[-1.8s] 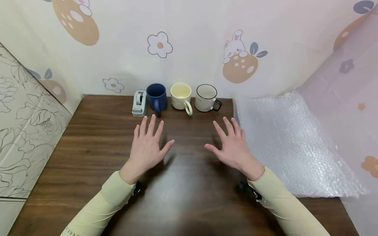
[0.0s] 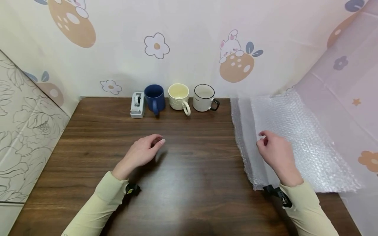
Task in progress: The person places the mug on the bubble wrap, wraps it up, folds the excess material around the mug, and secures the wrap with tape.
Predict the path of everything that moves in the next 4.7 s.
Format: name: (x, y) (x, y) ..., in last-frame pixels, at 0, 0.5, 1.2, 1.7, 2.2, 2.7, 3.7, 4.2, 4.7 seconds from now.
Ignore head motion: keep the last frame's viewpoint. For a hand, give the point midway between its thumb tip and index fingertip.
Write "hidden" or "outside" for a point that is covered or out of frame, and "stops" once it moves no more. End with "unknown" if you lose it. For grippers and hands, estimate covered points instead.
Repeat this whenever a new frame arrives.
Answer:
bubble wrap sheet: (295, 139) (292, 134) (240, 135) (206, 141) (196, 143) (183, 153) stops
left hand: (169, 139) (171, 141) (178, 139) (157, 121) (153, 133) (142, 139) (142, 136) (157, 149) (157, 149)
right hand: (269, 138) (267, 135) (228, 164) (215, 186) (211, 190) (223, 166) (228, 151) (225, 147) (225, 147)

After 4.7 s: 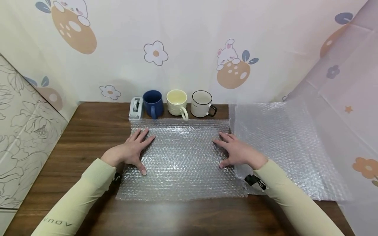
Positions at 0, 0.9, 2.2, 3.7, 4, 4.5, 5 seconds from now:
white mug with black rim and handle: (201, 104) (201, 104) (202, 98) (185, 144) stops
right hand: (222, 153) (221, 107) (219, 104) (206, 149) stops

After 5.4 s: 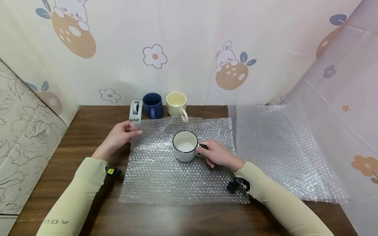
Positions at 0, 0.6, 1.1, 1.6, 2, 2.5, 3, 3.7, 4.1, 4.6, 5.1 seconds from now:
left hand: (143, 132) (153, 131) (174, 137) (191, 149) (192, 152) (188, 152) stops
right hand: (203, 153) (203, 153) (204, 153) (205, 153) (205, 153) (204, 153) (203, 153) (203, 152) (204, 153) (228, 129) (234, 122)

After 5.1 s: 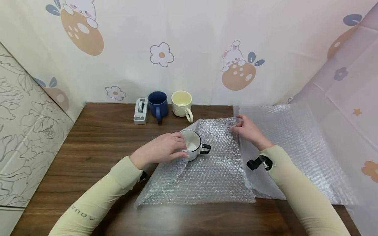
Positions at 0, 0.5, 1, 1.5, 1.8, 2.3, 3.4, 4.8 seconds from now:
left hand: (192, 155) (193, 155) (192, 155) (192, 155) (192, 155) (191, 154) (193, 152) (166, 174)
right hand: (239, 123) (237, 135) (231, 136) (217, 140) (208, 141) (203, 149) (199, 151) (198, 153)

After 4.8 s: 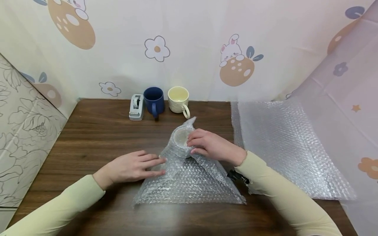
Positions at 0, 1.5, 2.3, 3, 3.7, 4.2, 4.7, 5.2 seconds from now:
bubble wrap sheet: (189, 165) (197, 160) (198, 161) (199, 161) (199, 161) stops
left hand: (163, 172) (183, 136) (190, 147) (190, 152) stops
right hand: (195, 151) (201, 147) (196, 148) (198, 146) (202, 148) (227, 179) (241, 191) (238, 187)

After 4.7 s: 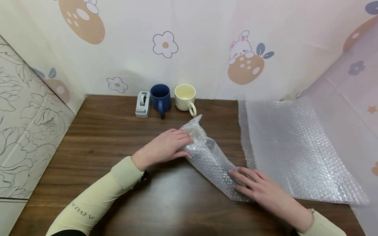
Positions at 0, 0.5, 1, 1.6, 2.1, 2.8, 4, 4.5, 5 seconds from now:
bubble wrap sheet: (207, 157) (207, 157) (203, 150) (197, 145) (197, 145) (194, 145) (190, 143) stops
left hand: (197, 151) (197, 151) (197, 151) (197, 151) (197, 151) (197, 151) (141, 108) (145, 109) (145, 110)
right hand: (247, 191) (246, 187) (233, 154) (213, 134) (211, 143) (203, 149) stops

